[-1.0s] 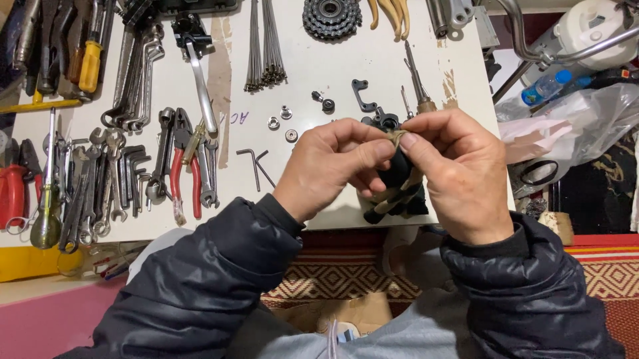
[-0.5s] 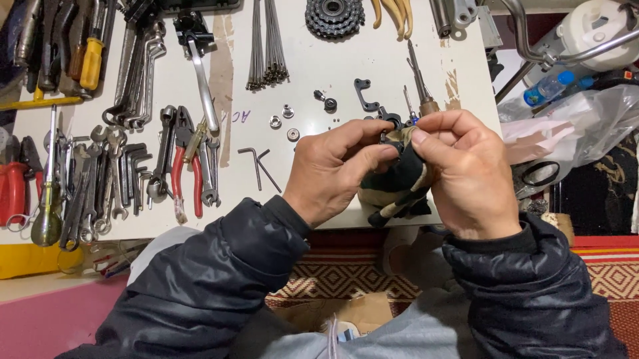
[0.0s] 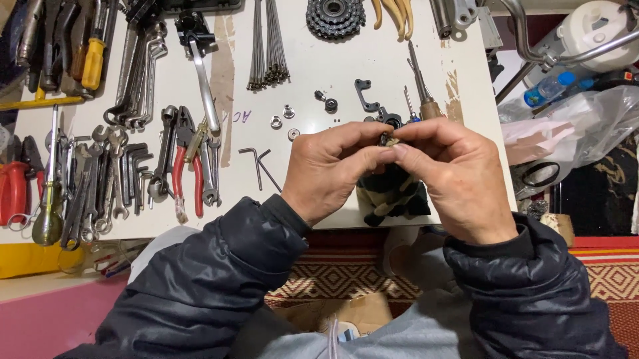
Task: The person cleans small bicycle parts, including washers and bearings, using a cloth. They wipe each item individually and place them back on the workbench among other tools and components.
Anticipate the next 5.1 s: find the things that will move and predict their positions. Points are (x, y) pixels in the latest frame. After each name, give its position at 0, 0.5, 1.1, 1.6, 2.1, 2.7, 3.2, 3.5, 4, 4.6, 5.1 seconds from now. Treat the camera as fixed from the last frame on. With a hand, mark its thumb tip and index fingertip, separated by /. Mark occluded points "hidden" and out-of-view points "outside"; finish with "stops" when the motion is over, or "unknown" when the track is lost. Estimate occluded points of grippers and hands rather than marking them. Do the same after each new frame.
camouflage cloth: (393, 187) (394, 181) (396, 182) (393, 181) (394, 185) (393, 188) (401, 175) (399, 194) stops
small black bicycle part: (384, 139) (383, 136) (389, 142) (382, 133) (387, 132) (386, 130) (379, 148) (381, 161) (393, 157) (392, 156) (387, 150)
left hand: (387, 155)/(390, 129) (384, 155)/(388, 127) (388, 160)/(393, 133) (382, 149)/(386, 122) (384, 149)/(390, 123) (384, 147)/(392, 112) (366, 129)/(386, 128) (377, 136)/(395, 149) (381, 150)/(399, 135) (382, 150)/(395, 136) (376, 140)/(394, 134)
right hand: (399, 154)/(396, 137) (413, 143)/(408, 128) (417, 138)/(419, 120) (407, 145)/(409, 123) (410, 153)/(408, 134) (410, 154)/(410, 137) (426, 137)/(430, 116) (392, 151)/(392, 138) (407, 143)/(409, 131) (402, 147)/(403, 140) (400, 143)/(399, 128)

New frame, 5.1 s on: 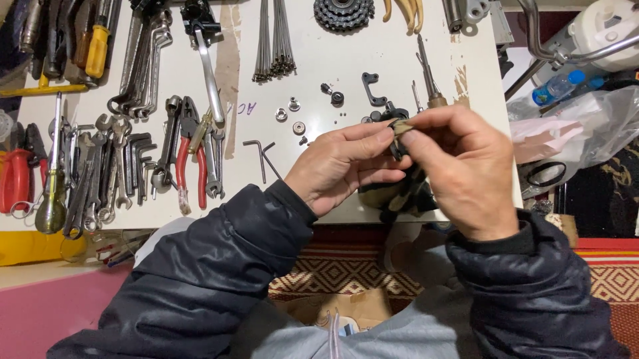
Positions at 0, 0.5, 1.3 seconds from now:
left hand: (385, 136)/(402, 130) (381, 136)/(399, 129) (381, 145)/(391, 138)
right hand: (409, 140)/(409, 125) (415, 132)/(420, 128) (405, 149)/(403, 141)

